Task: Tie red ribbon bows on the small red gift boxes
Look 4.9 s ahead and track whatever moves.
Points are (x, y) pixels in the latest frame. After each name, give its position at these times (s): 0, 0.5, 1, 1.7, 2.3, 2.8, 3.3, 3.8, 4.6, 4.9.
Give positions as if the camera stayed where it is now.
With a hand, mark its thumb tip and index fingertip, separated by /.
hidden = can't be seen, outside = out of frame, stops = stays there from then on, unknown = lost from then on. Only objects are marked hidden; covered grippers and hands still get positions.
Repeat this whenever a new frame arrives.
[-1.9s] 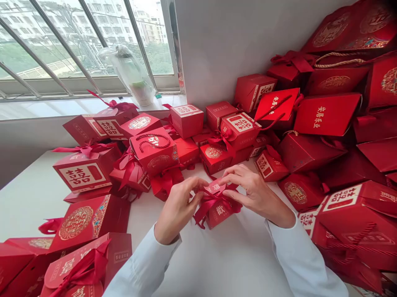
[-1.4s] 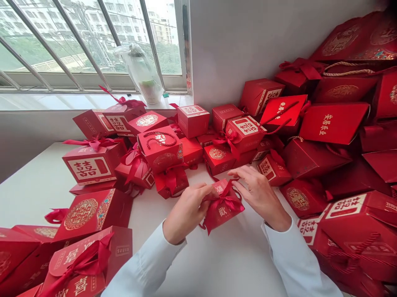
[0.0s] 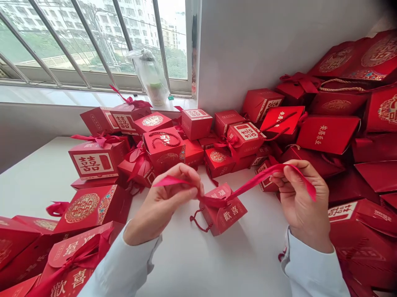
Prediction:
small red gift box: (222, 210) (226, 209) (222, 210) (223, 210) (229, 214) (232, 212) stops
red satin ribbon: (225, 200) (232, 209) (228, 202) (228, 202) (229, 202) (233, 202) stops
left hand: (198, 186)/(197, 185) (226, 221)/(233, 220) (216, 202)/(211, 207) (211, 193)/(210, 195) (220, 210)/(213, 216) (224, 210)/(214, 213) (223, 211)/(219, 219) (219, 204)/(215, 212) (222, 202)/(213, 215) (219, 202)/(215, 211)
right hand: (283, 167)/(285, 167) (237, 194)/(232, 195) (239, 198)/(241, 207) (245, 215)/(254, 227) (236, 192)/(233, 195) (239, 208)/(236, 194) (243, 198)/(234, 192) (247, 202)/(238, 199) (241, 200)/(243, 207) (237, 196)/(242, 206)

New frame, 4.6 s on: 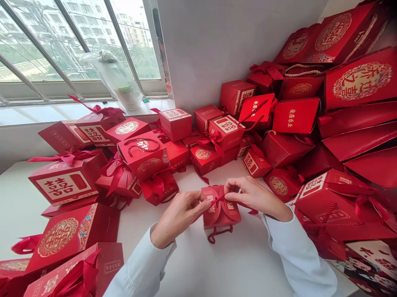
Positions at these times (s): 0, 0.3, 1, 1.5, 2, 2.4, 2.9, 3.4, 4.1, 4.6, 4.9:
left hand: (209, 199)/(202, 214) (208, 200)/(204, 210) (210, 210)/(203, 217) (205, 192)/(205, 199) (216, 197)/(219, 204) (214, 193)/(214, 201) (217, 196)/(217, 202) (216, 195)/(216, 202) (218, 191)/(217, 198) (219, 200)/(219, 201) (219, 197)/(218, 202)

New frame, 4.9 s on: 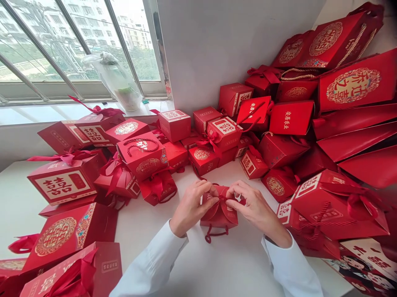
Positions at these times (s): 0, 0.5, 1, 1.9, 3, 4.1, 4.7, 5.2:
left hand: (217, 197)/(216, 202) (216, 194)/(217, 200) (216, 196)/(217, 203) (215, 197)/(215, 199) (213, 191)/(214, 198) (215, 202)/(218, 205) (213, 188)/(212, 202) (219, 194)/(218, 201)
right hand: (230, 199)/(231, 203) (226, 192)/(223, 187) (230, 190)/(231, 180) (229, 192)/(227, 184) (229, 189)/(239, 200) (227, 195)/(226, 201) (227, 194)/(234, 204) (225, 193)/(227, 199)

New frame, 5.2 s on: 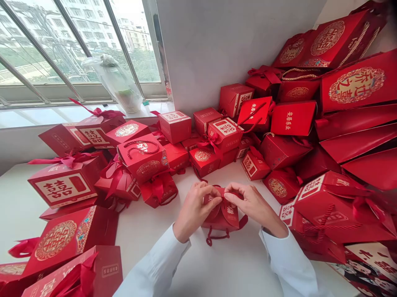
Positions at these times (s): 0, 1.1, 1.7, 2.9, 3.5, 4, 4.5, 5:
small red gift box: (221, 212) (221, 213) (224, 212) (220, 211) (220, 210) (220, 210) (216, 205) (217, 205)
red satin ribbon: (223, 196) (223, 196) (223, 195) (221, 202) (221, 201) (220, 200) (215, 194) (214, 196)
left hand: (221, 197)/(219, 203) (217, 200)/(217, 204) (216, 197)/(218, 200) (206, 209)/(205, 210) (205, 208)/(200, 214) (205, 207)/(196, 214) (202, 206)/(191, 213) (205, 205)/(195, 211)
right hand: (227, 195)/(228, 201) (230, 197)/(236, 205) (229, 195)/(235, 207) (231, 196)/(240, 206) (235, 195)/(239, 204) (234, 193)/(241, 202) (225, 184)/(230, 190) (226, 185)/(231, 191)

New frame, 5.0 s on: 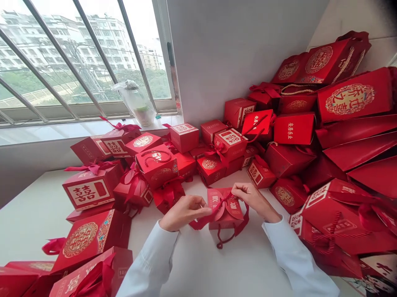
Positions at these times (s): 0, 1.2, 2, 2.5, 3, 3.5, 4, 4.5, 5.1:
red satin ribbon: (222, 201) (219, 199) (219, 197) (223, 191) (225, 193) (226, 191) (219, 193) (223, 193) (221, 191)
left hand: (214, 210)/(204, 216) (206, 219)/(200, 221) (216, 209)/(211, 213) (223, 193)/(223, 191) (227, 201)/(228, 201) (226, 197)/(226, 200) (222, 196)/(217, 186) (218, 196)/(224, 191) (222, 191)/(223, 189)
right hand: (233, 192)/(238, 198) (230, 190)/(234, 196) (230, 191)/(233, 197) (228, 191)/(234, 198) (230, 191)/(235, 198) (231, 185)/(231, 187) (219, 184)/(218, 190) (227, 195)/(227, 186) (223, 193)/(221, 186)

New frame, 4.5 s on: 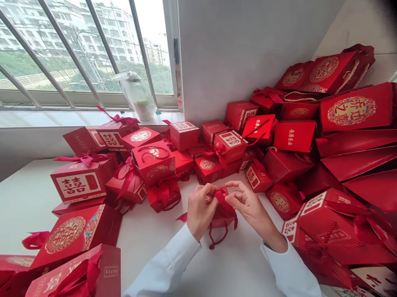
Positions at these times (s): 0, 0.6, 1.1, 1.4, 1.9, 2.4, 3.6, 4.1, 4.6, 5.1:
left hand: (215, 198)/(221, 193) (219, 193)/(220, 192) (218, 192)/(217, 189) (217, 194)/(217, 188) (211, 192)/(216, 187) (209, 195)/(215, 187) (216, 194)/(209, 184) (212, 194)/(205, 182) (209, 199)/(207, 189) (206, 208)/(216, 214)
right hand: (224, 198)/(224, 188) (220, 195)/(218, 188) (222, 198)/(218, 186) (220, 198)/(218, 186) (220, 199)/(212, 195) (217, 197)/(217, 201) (220, 194)/(217, 194) (221, 193)/(220, 198) (226, 191)/(223, 196) (227, 186)/(222, 190)

